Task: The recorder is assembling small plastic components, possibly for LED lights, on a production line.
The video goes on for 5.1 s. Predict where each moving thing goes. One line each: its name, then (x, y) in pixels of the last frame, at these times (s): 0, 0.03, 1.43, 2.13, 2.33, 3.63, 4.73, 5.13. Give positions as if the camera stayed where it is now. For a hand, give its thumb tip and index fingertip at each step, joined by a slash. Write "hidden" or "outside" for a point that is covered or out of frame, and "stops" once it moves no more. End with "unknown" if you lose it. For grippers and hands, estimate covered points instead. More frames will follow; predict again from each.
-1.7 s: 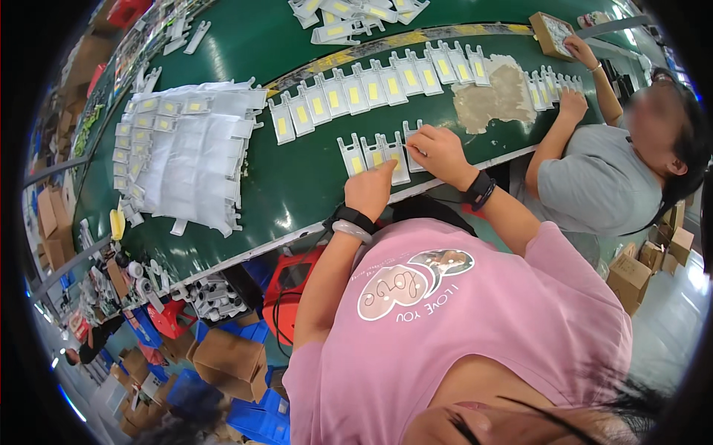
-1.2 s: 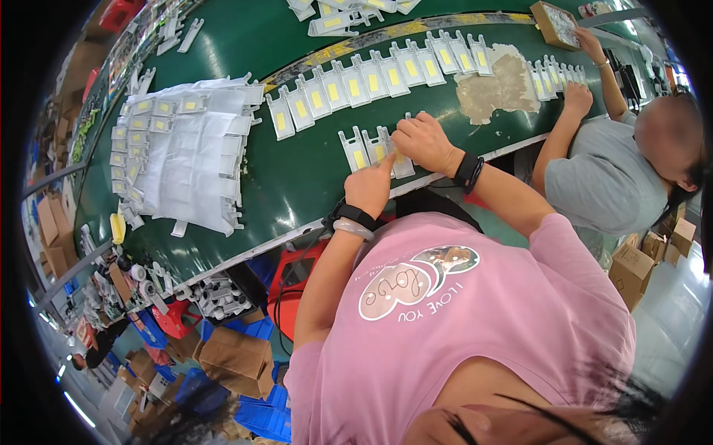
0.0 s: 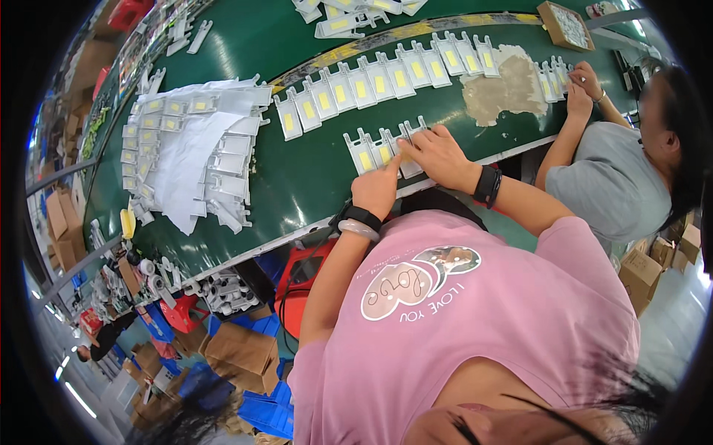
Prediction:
handful of small white parts: hidden hidden (363, 167) hidden hidden hidden (356, 179) (358, 185)
left hand: (392, 174)/(398, 158) (391, 175)/(397, 158) (347, 150)/(372, 142) (375, 159)/(382, 170) (377, 162)/(381, 176) (380, 175)/(383, 164) (343, 157)/(366, 151) (358, 161)/(365, 168)
right hand: (418, 155)/(406, 144) (418, 155)/(406, 144) (375, 179)/(376, 175) (389, 166)/(391, 162) (389, 166)/(388, 165) (392, 153)/(393, 150) (372, 174)/(370, 171) (368, 165)/(367, 160)

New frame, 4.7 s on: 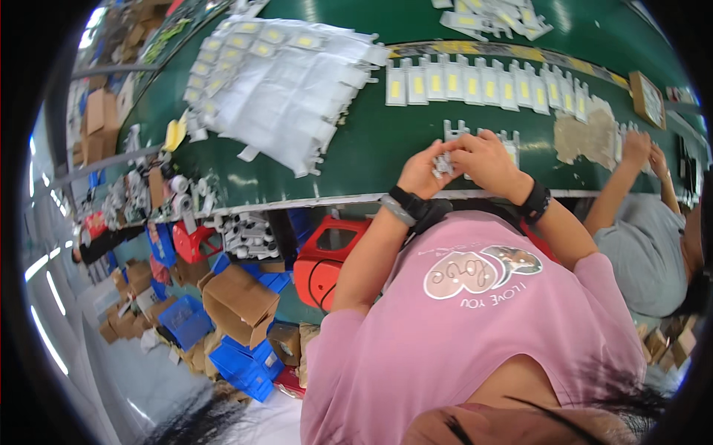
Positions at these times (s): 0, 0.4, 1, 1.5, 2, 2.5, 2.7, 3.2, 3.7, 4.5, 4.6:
group of four LED housings: (481, 145) (481, 145) (481, 145) (481, 145) (481, 145) (481, 145) (481, 145) (479, 146) (480, 145) (488, 150) (496, 154)
left hand: (437, 141)/(460, 143) (452, 150)/(454, 158) (445, 133)/(451, 138) (451, 161)/(443, 128) (454, 168)/(450, 128) (451, 166)/(449, 127) (451, 166)/(448, 126) (451, 173)/(435, 135) (433, 134)/(437, 139) (398, 154)/(407, 156) (403, 154)/(412, 157)
right hand: (462, 166)/(462, 163) (463, 156)/(463, 152) (458, 133)/(456, 131) (458, 140)/(461, 137) (465, 151)/(461, 143) (469, 166)/(462, 147) (473, 171)/(461, 150) (477, 196)/(470, 166) (479, 176)/(467, 156) (460, 182)/(450, 160) (468, 184)/(460, 162)

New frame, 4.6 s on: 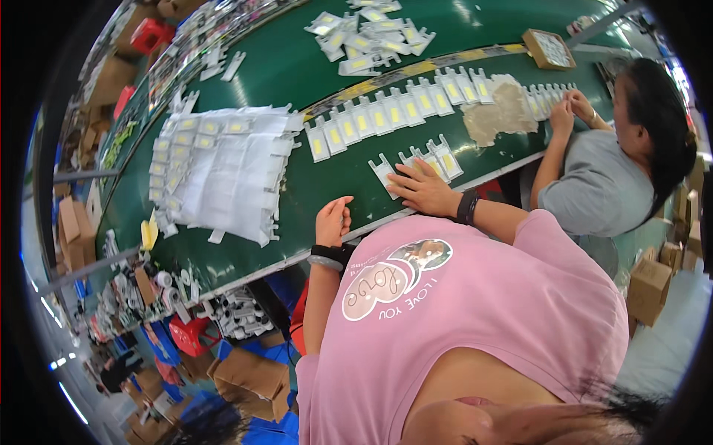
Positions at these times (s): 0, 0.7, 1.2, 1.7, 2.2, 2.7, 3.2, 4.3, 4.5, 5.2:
group of four LED housings: (417, 168) (485, 138) (484, 133) (484, 133) (484, 133) (484, 133) (484, 133) hidden hidden hidden
handful of small white parts: hidden (336, 202) (319, 170) (395, 91) hidden hidden hidden hidden hidden hidden
left hand: (341, 200)/(350, 199) (329, 184)/(340, 183) (307, 153)/(319, 159) (345, 132)/(344, 120) (263, 196)/(261, 188) (164, 258)/(165, 254) (153, 207)/(161, 211) (170, 180)/(176, 186) (167, 183)/(176, 184) (172, 204)/(171, 203)
right hand: (406, 204)/(391, 188) (470, 152)/(467, 138) (366, 145)/(351, 160) (402, 73)/(395, 74) (557, 28)/(550, 27) (448, 5)/(436, 4) (305, 170)/(319, 179) (283, 177)/(290, 176) (279, 180)/(286, 177) (287, 184)/(309, 186)

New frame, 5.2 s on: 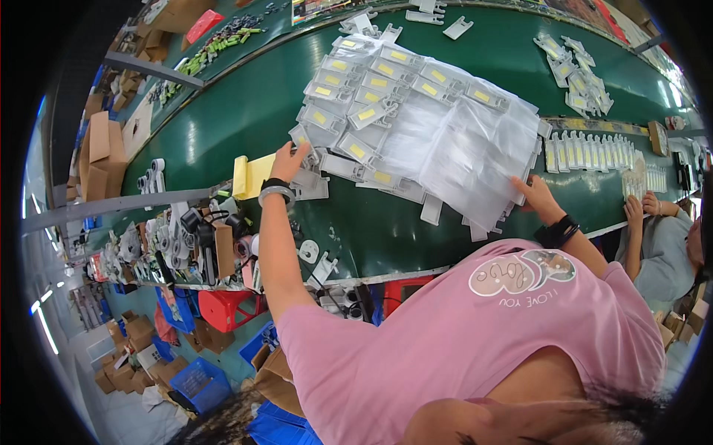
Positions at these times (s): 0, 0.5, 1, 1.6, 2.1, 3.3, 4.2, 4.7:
clear LED housing: (300, 139) (304, 153) (291, 169) (336, 116) (378, 119) stops
clear LED housing: (382, 178) (382, 178) (382, 178) (382, 178) (386, 181) (415, 216) (414, 120) (414, 120)
clear LED housing: (431, 209) (431, 209) (431, 209) (431, 209) (426, 199) (437, 243) (460, 142) (460, 142)
clear LED housing: (341, 167) (341, 167) (341, 167) (341, 167) (341, 167) (341, 167) (362, 208) (383, 200)
left hand: (307, 144)/(293, 144) (317, 168)/(296, 159) (302, 179)/(297, 170) (341, 129)/(332, 120) (374, 199)/(364, 171) (396, 236)/(405, 209) (364, 214)/(332, 210) (382, 225)/(373, 209)
right hand: (514, 180)/(520, 188) (487, 196)/(488, 186) (477, 220)/(477, 211) (477, 221)/(475, 212) (436, 220)/(421, 203) (439, 251)/(435, 242) (474, 241)/(459, 232) (471, 231)/(464, 224)

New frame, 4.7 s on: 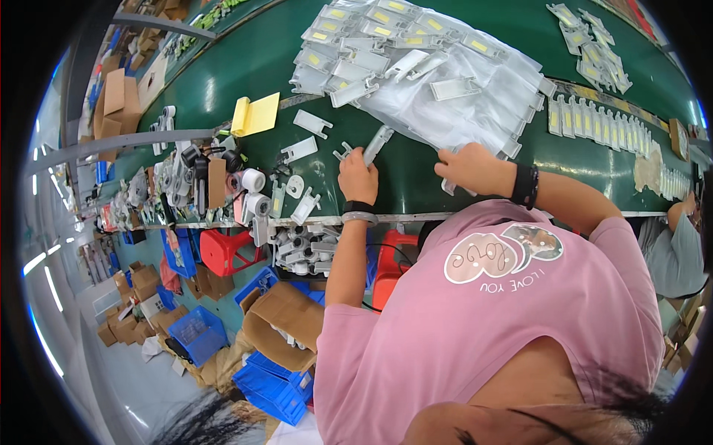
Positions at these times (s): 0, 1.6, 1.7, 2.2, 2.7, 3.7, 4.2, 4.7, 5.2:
stack of white sheets with LED housings: (421, 78) (423, 75) (422, 76) (422, 78) (419, 81) (422, 88) (420, 89) (420, 91) (421, 112)
clear LED housing: (312, 123) (312, 123) (309, 130) (320, 139) (313, 53) hidden hidden hidden hidden
left hand: (371, 167)/(362, 150) (316, 153)/(315, 136) (315, 156)/(316, 141) (311, 158)/(313, 135) (328, 67)/(301, 46) (315, 62)/(314, 74) (313, 71)/(315, 75) (307, 90)/(307, 93) (309, 140)/(312, 142)
right hand: (459, 179)/(451, 171) (475, 126)/(476, 89) (474, 137)/(470, 105) (503, 146)/(508, 134) (513, 149)/(510, 163) (501, 132)/(492, 139) (497, 137)/(493, 137) (505, 145)/(500, 138) (516, 166)/(512, 155)

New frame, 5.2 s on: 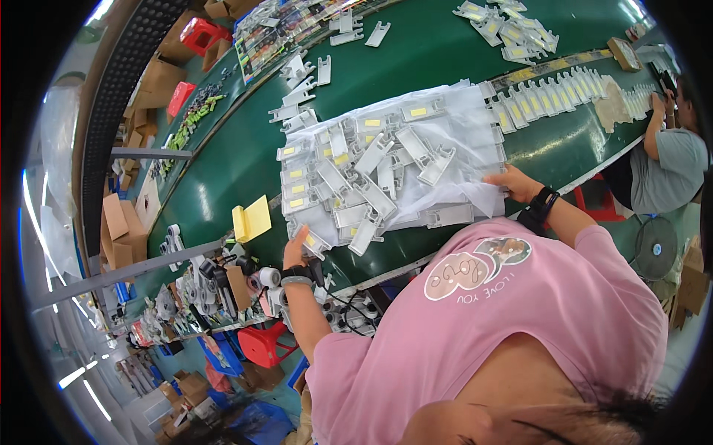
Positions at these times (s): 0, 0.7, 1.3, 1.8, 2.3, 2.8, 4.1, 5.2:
stack of white sheets with LED housings: (390, 165) (399, 179) (400, 185) (400, 183) (395, 188) (394, 184) (399, 189) (403, 193)
left hand: (304, 229)/(307, 229) (323, 250)/(324, 252) (311, 260)/(312, 260) (310, 231)/(309, 231) (300, 236)/(298, 235) (320, 246)/(324, 236) (332, 251)/(332, 254) (325, 271)/(320, 270)
right hand: (487, 179)/(480, 169) (500, 185)/(502, 171) (501, 158)/(501, 139) (429, 113)/(422, 102) (355, 141)/(356, 131) (351, 144)/(351, 129) (352, 154)/(348, 135) (407, 102)/(406, 93)

